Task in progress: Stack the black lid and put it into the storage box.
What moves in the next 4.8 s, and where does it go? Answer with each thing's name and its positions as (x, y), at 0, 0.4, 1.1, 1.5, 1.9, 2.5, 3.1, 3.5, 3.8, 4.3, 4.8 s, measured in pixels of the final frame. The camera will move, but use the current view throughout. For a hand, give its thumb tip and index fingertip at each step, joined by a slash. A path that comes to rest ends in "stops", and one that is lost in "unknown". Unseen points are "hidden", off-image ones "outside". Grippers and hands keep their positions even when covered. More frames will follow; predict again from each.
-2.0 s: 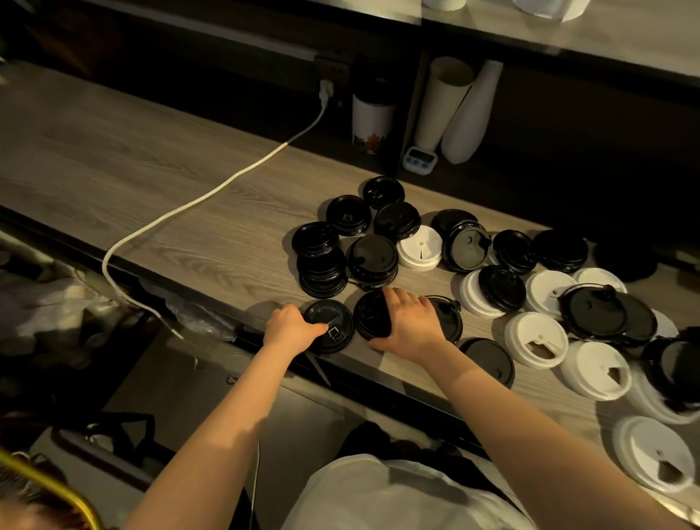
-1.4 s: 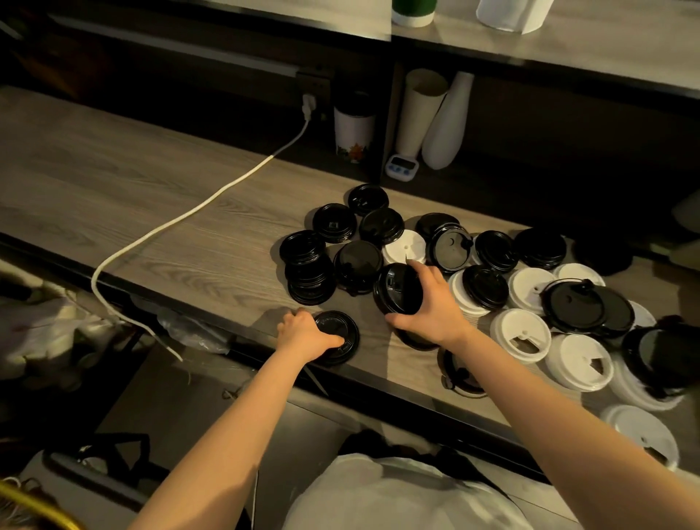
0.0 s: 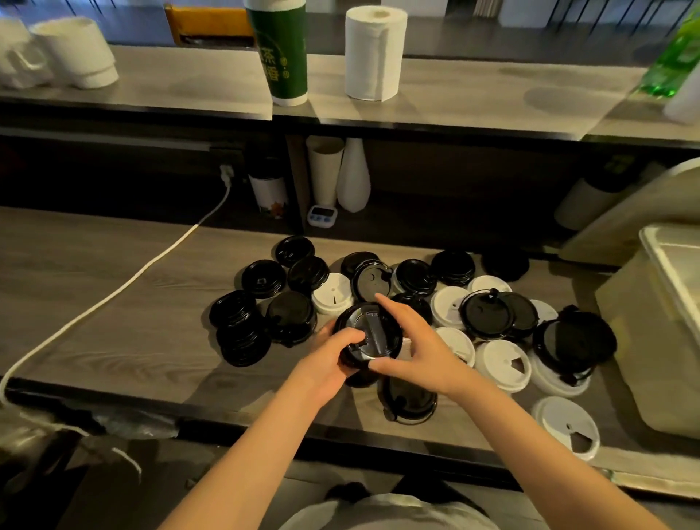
black cup lid: (366, 337) (496, 311) outside (693, 347) (660, 357) (661, 353) (681, 353) stops
black cup lid: (369, 331) (496, 307) hidden hidden hidden hidden hidden hidden hidden hidden hidden
left hand: (364, 333)/(364, 311) (489, 302)/(480, 292) outside/(678, 267) outside/(670, 255) outside/(673, 257) outside/(674, 258) (616, 288)/(596, 252) (496, 320)/(480, 297) (450, 300)/(436, 277) (468, 272)/(458, 242) (466, 283)/(446, 249)
right hand: (366, 360)/(372, 294) (513, 304)/(506, 288) outside outside/(688, 336) (670, 343)/(666, 335) (664, 358)/(675, 354) outside (575, 330)/(569, 310) (523, 297)/(523, 280) (510, 280)/(500, 245) (520, 275)/(516, 259)

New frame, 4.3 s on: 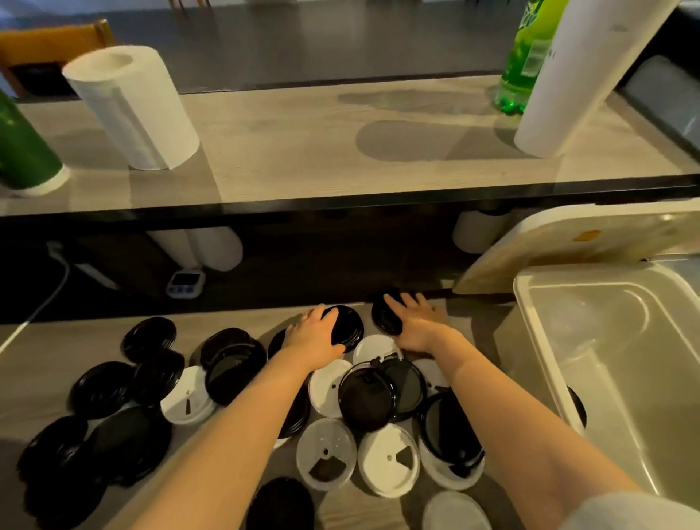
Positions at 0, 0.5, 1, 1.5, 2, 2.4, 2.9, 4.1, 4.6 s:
black cup lid: (390, 311) (407, 316) (417, 308) (384, 314) (335, 347) (298, 390) (200, 413) hidden hidden
stack of black cup lids: (340, 327) (337, 332) (338, 337) (340, 308) (334, 348) (300, 389) (209, 411) (78, 390) (111, 392)
black cup lid: (157, 376) (157, 376) (157, 376) (157, 376) (157, 376) (157, 376) (157, 376) (152, 369) (93, 377)
left hand: (343, 344)/(334, 303) (349, 350)/(329, 306) (359, 338)/(328, 300) (342, 300)/(339, 299) (327, 343)/(325, 331) (277, 399)/(280, 365) (175, 423)/(180, 395) (41, 395)/(25, 388) (62, 388)/(87, 376)
right hand: (398, 338)/(386, 294) (408, 331)/(406, 307) (424, 312)/(425, 310) (396, 329)/(393, 315) (348, 353)/(350, 325) (307, 390)/(306, 364) (201, 420)/(204, 387) (136, 393)/(151, 338) (69, 410)/(87, 346)

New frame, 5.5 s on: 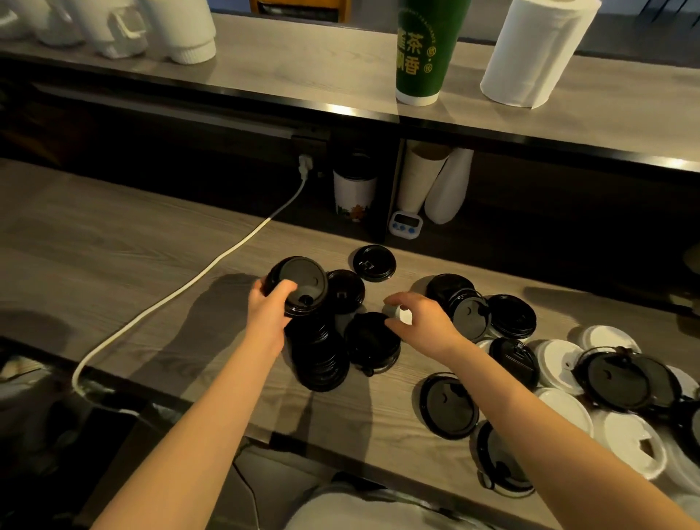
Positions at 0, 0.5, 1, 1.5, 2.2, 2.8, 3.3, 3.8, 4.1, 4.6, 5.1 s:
stack of black cup lids: (296, 287) (278, 283) (285, 276) (318, 283) (338, 300) (394, 366) (376, 375) (270, 343) (247, 332) (268, 322) (323, 316)
stack of black cup lids: (342, 292) (337, 291) (336, 290) (343, 273) (414, 293) (402, 363) (378, 370) hidden hidden hidden hidden
black cup lid: (311, 328) (311, 328) (311, 328) (311, 328) (311, 328) (311, 328) (311, 328) (311, 328) (306, 324) (318, 293) (327, 306)
left hand: (296, 286)/(284, 275) (278, 282)/(262, 277) (285, 274)/(270, 270) (315, 277)/(314, 272) (313, 287)/(316, 281) (371, 339)/(377, 332) (364, 361)/(364, 345) (261, 338)/(246, 328) (237, 328)/(221, 324) (258, 313)/(249, 315) (289, 297)/(316, 302)
right hand: (385, 319)/(382, 298) (343, 304)/(333, 259) (338, 310)/(331, 263) (334, 299)/(340, 245) (393, 315)/(411, 265) (395, 396)/(398, 324) (370, 415)/(371, 331) (321, 337)/(323, 295) (296, 342)/(300, 293) (305, 310)/(315, 272) (317, 331)/(318, 280)

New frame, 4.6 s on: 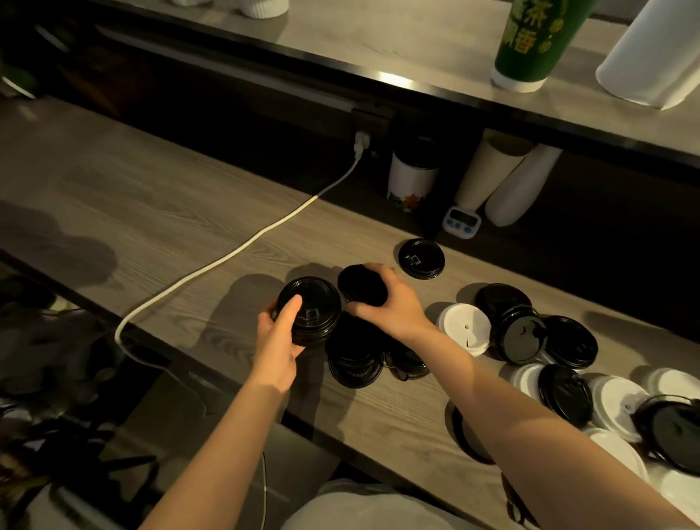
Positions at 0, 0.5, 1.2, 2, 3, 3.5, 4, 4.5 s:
stack of black cup lids: (307, 310) (368, 316) (356, 326) (293, 323) (378, 333) (406, 345) (624, 390) outside
black cup lid: (362, 286) (373, 305) (356, 317) hidden hidden hidden hidden hidden
black cup lid: (353, 342) hidden hidden (347, 344) (383, 321) (405, 331) hidden hidden
left hand: (300, 300)/(289, 299) (334, 290)/(360, 298) (342, 314)/(342, 304) (276, 322)/(273, 315) (350, 312)/(366, 308) (397, 329)/(404, 321) (615, 371)/(613, 347) outside
right hand: (348, 304)/(363, 264) (363, 333)/(368, 277) (354, 360)/(364, 280) (338, 362)/(343, 314) (368, 365)/(368, 293) (427, 312)/(418, 294) (677, 376)/(659, 361) outside

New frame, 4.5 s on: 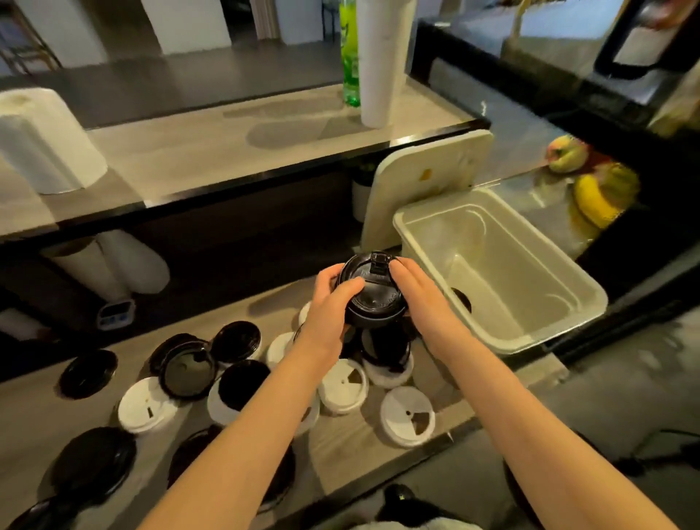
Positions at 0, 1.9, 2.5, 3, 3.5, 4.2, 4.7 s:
stack of black cup lids: (373, 288) (476, 286) (461, 290) (464, 291) (463, 291) (460, 294) (447, 273)
stack of clear plastic lids: hidden (452, 237) (452, 237) (452, 237) (445, 246) (472, 235) (470, 234)
left hand: (363, 280)/(358, 265) (463, 257)/(451, 257) (446, 261)/(427, 243) (445, 259)/(437, 219) (434, 243)/(443, 214) (470, 235)/(477, 205) (433, 240)/(417, 217)
right hand: (388, 262)/(374, 263) (461, 280)/(459, 288) (446, 282)/(455, 295) (451, 276)/(469, 265) (456, 289)/(460, 282) (451, 291)/(469, 304) (440, 272)/(452, 293)

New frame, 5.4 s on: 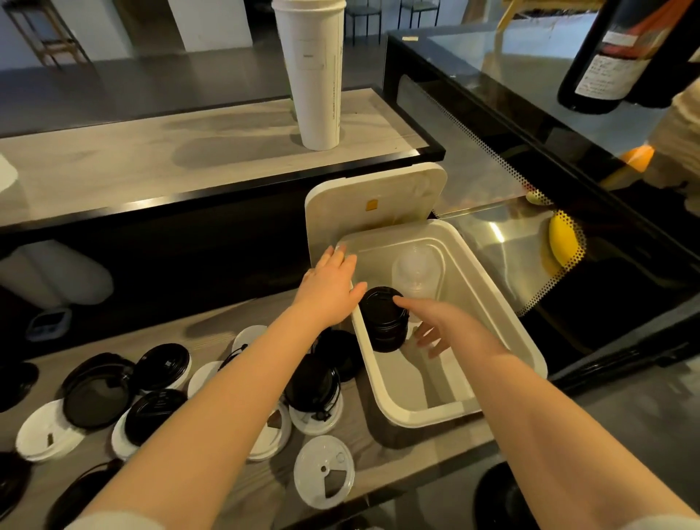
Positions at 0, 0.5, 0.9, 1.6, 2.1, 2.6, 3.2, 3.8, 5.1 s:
black cup lid: hidden outside outside outside outside outside outside outside (4, 443)
black cup lid: (13, 385) (13, 385) (13, 385) (13, 385) (13, 385) (11, 386) (23, 389) outside hidden
black cup lid: (162, 366) (162, 366) (162, 366) (162, 366) (162, 366) (162, 366) (162, 366) (162, 366) (11, 432)
left hand: (364, 282)/(353, 251) (232, 309)/(223, 276) (60, 408)/(59, 385) outside outside outside outside outside (4, 433)/(22, 422)
right hand: (389, 300)/(408, 315) (304, 295)/(335, 295) (128, 381)/(164, 365) outside outside outside outside outside outside/(6, 405)

